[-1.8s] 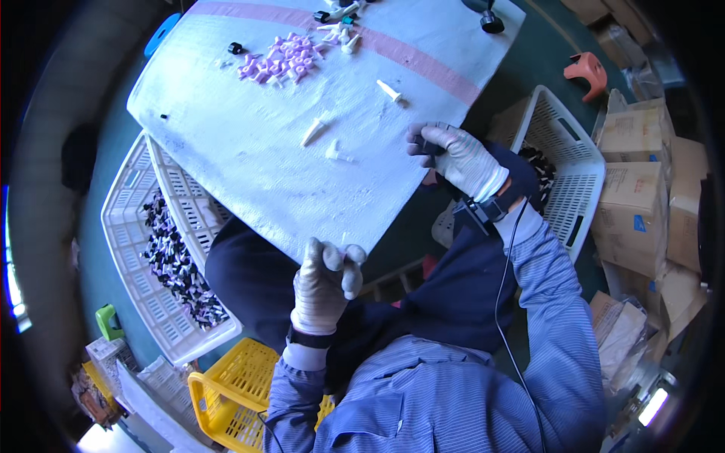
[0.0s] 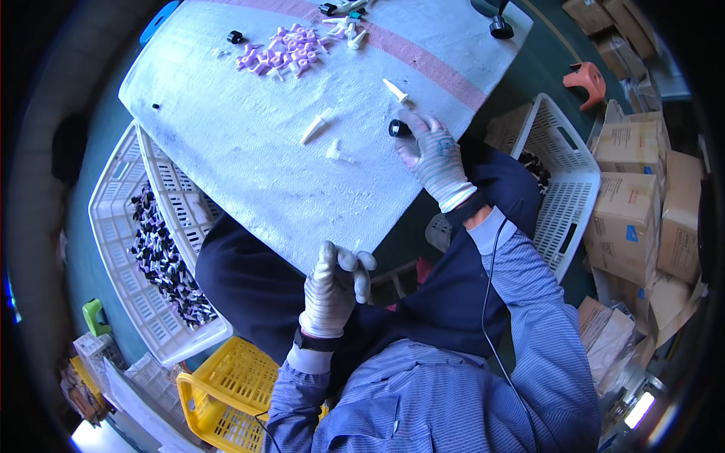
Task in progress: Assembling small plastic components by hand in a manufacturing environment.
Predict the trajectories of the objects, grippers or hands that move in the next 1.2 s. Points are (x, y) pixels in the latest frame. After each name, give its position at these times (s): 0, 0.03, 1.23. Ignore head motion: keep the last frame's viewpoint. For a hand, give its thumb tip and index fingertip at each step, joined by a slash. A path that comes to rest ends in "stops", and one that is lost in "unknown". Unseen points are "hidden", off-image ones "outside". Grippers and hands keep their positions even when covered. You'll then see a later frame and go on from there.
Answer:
left hand: (321, 246)/(349, 268) (321, 246)/(349, 268) (365, 252)/(370, 250)
right hand: (403, 147)/(401, 120) (405, 146)/(404, 120) (372, 246)/(370, 246)

